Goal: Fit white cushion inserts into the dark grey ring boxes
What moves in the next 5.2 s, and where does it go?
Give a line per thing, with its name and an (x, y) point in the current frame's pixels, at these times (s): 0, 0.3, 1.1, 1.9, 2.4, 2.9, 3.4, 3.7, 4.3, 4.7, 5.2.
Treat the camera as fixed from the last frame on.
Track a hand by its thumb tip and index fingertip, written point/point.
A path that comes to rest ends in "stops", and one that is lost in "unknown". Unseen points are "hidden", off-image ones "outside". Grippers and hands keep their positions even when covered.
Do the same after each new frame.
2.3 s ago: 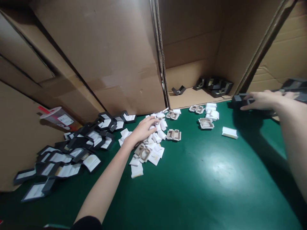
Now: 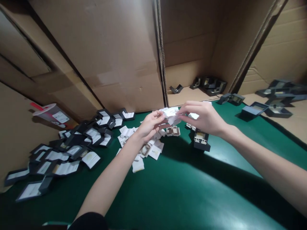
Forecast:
white lid liner: (172, 112) (193, 115) (195, 132) (202, 136) (200, 138) (199, 141) (199, 140) (200, 141) (198, 140) (197, 139) (196, 136)
white ring cushion insert: (172, 119) (171, 115) (163, 122) stops
left hand: (167, 117)/(164, 116) (165, 115)/(163, 115) (193, 153)/(199, 145) (190, 150)/(194, 144) (190, 151)/(195, 145) (192, 152)/(196, 147) stops
right hand: (181, 116)/(179, 117) (201, 116)/(199, 116) (205, 132)/(203, 132) (211, 134)/(209, 135) (207, 135)/(204, 137) (206, 137)/(203, 139) (206, 138)/(207, 141) (209, 137)/(205, 141) (209, 142)/(202, 147) (207, 140)/(201, 143) (201, 138)/(198, 137)

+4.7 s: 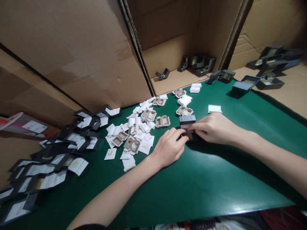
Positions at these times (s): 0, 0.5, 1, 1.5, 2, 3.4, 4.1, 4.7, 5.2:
dark grey ring box: (188, 128) (187, 124) (188, 122) (186, 122) (191, 120) (190, 116) (190, 116) (190, 116) (188, 118)
white lid liner: (186, 127) (185, 125) (186, 124) (185, 124) (189, 120) hidden (190, 119) hidden hidden
white ring cushion insert: (163, 121) (163, 121) (163, 121) (163, 121) (163, 121) (180, 131) (176, 144) (192, 125) (197, 124)
left hand: (182, 144)/(185, 139) (183, 144)/(185, 137) (183, 144)/(187, 137) (183, 144)/(187, 136) (176, 137)/(180, 125) (174, 122)/(173, 129) (164, 125)/(182, 137) (182, 138)/(184, 130) (182, 142)/(189, 131)
right hand: (196, 127)/(191, 130) (190, 126)/(188, 124) (191, 127)/(190, 125) (189, 126)/(188, 125) (194, 122)/(191, 120) (185, 138)/(181, 130) (178, 153)/(176, 140) (196, 129)/(188, 121) (201, 126)/(194, 120)

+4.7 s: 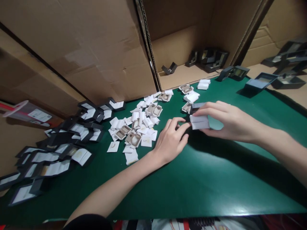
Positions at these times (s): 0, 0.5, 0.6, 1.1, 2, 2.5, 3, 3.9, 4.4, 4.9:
dark grey ring box: (196, 111) (196, 114) (194, 114) (195, 115) (189, 118) (189, 123) (188, 125) (188, 126) (189, 122) (187, 122)
white ring cushion insert: (200, 122) (204, 121) (203, 122) (199, 123) (186, 127) (182, 130) (183, 130) (184, 129) (187, 127) (187, 129)
left hand: (187, 135)/(190, 127) (186, 139)/(194, 129) (186, 138)/(194, 129) (187, 139)/(192, 128) (189, 133)/(183, 125) (184, 133)/(183, 126) (182, 133)/(184, 128) (184, 135)/(184, 135) (186, 136)/(191, 132) (188, 136)/(182, 123)
right hand: (203, 126)/(195, 117) (208, 124)/(201, 117) (206, 123)/(199, 117) (201, 127)/(195, 118) (199, 127)/(187, 124) (192, 128)/(186, 125) (192, 129)/(189, 129) (191, 131)/(194, 135) (197, 125)/(192, 127) (191, 126)/(190, 125)

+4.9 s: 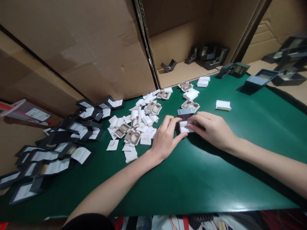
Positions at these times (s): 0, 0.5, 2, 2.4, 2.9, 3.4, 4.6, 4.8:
dark grey ring box: (186, 119) (187, 119) (190, 119) (189, 119) (189, 119) (189, 119) (181, 121) (176, 120)
white ring cushion insert: (186, 127) (187, 126) (190, 128) (189, 128) (190, 128) (190, 128) (184, 127) (179, 125)
left hand: (187, 134)/(181, 121) (186, 132)/(179, 124) (184, 135)/(185, 127) (185, 134)/(185, 128) (186, 134)/(187, 124) (186, 134)/(187, 124) (176, 137)/(182, 127) (172, 135)/(178, 126)
right hand: (190, 124)/(189, 123) (191, 124)/(192, 124) (192, 122)/(192, 122) (189, 124)/(190, 122) (192, 122)/(192, 121) (191, 123)/(192, 122) (197, 122)/(194, 121) (208, 107)/(205, 106)

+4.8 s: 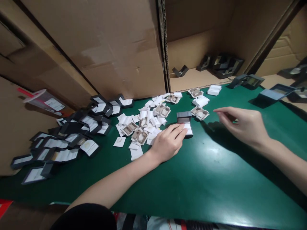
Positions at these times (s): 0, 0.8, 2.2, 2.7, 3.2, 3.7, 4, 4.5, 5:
dark grey ring box: (185, 124) (193, 126) (192, 140) (193, 140) (193, 130) stops
white ring cushion insert: (188, 130) (194, 133) (194, 140) (194, 137) (194, 135) (193, 136) (193, 135) (194, 135) (195, 135)
white lid liner: hidden hidden hidden (154, 126) (193, 105) (207, 113) (213, 112) (199, 122) (197, 124)
left hand: (179, 139)/(186, 130) (185, 146)/(194, 135) (188, 150)/(195, 143) (187, 151)/(198, 141) (184, 148)/(193, 139) (184, 148)/(193, 138) (184, 146)/(193, 134) (184, 143)/(192, 135) (190, 145)/(193, 134)
right hand: (219, 115)/(216, 114) (208, 123)/(204, 121) (157, 136)/(157, 137) (165, 128)/(155, 129) (198, 107)/(196, 98) (209, 115)/(209, 109) (216, 112)/(215, 112) (205, 126)/(202, 118) (205, 126)/(206, 121)

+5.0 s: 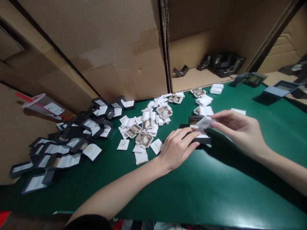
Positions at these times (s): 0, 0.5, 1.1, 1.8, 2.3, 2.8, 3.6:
dark grey ring box: (200, 130) (202, 133) (205, 136) (206, 138) (206, 138) (205, 138) (205, 152)
white ring cushion insert: (202, 135) (205, 138) (208, 140) (209, 142) (209, 143) (208, 142) (206, 158)
white lid liner: (204, 123) (202, 129) (201, 130) (201, 130) (201, 130) (202, 131) (200, 143)
left hand: (197, 145)/(200, 134) (196, 147)/(201, 137) (197, 149)/(204, 139) (198, 151)/(204, 141) (198, 152)/(203, 142) (201, 153)/(202, 140) (198, 140)/(196, 132)
right hand: (213, 126)/(213, 120) (212, 129)/(207, 126) (208, 130)/(205, 128) (207, 131)/(205, 131) (206, 132)/(206, 131) (209, 127)/(206, 126) (203, 136)/(203, 135)

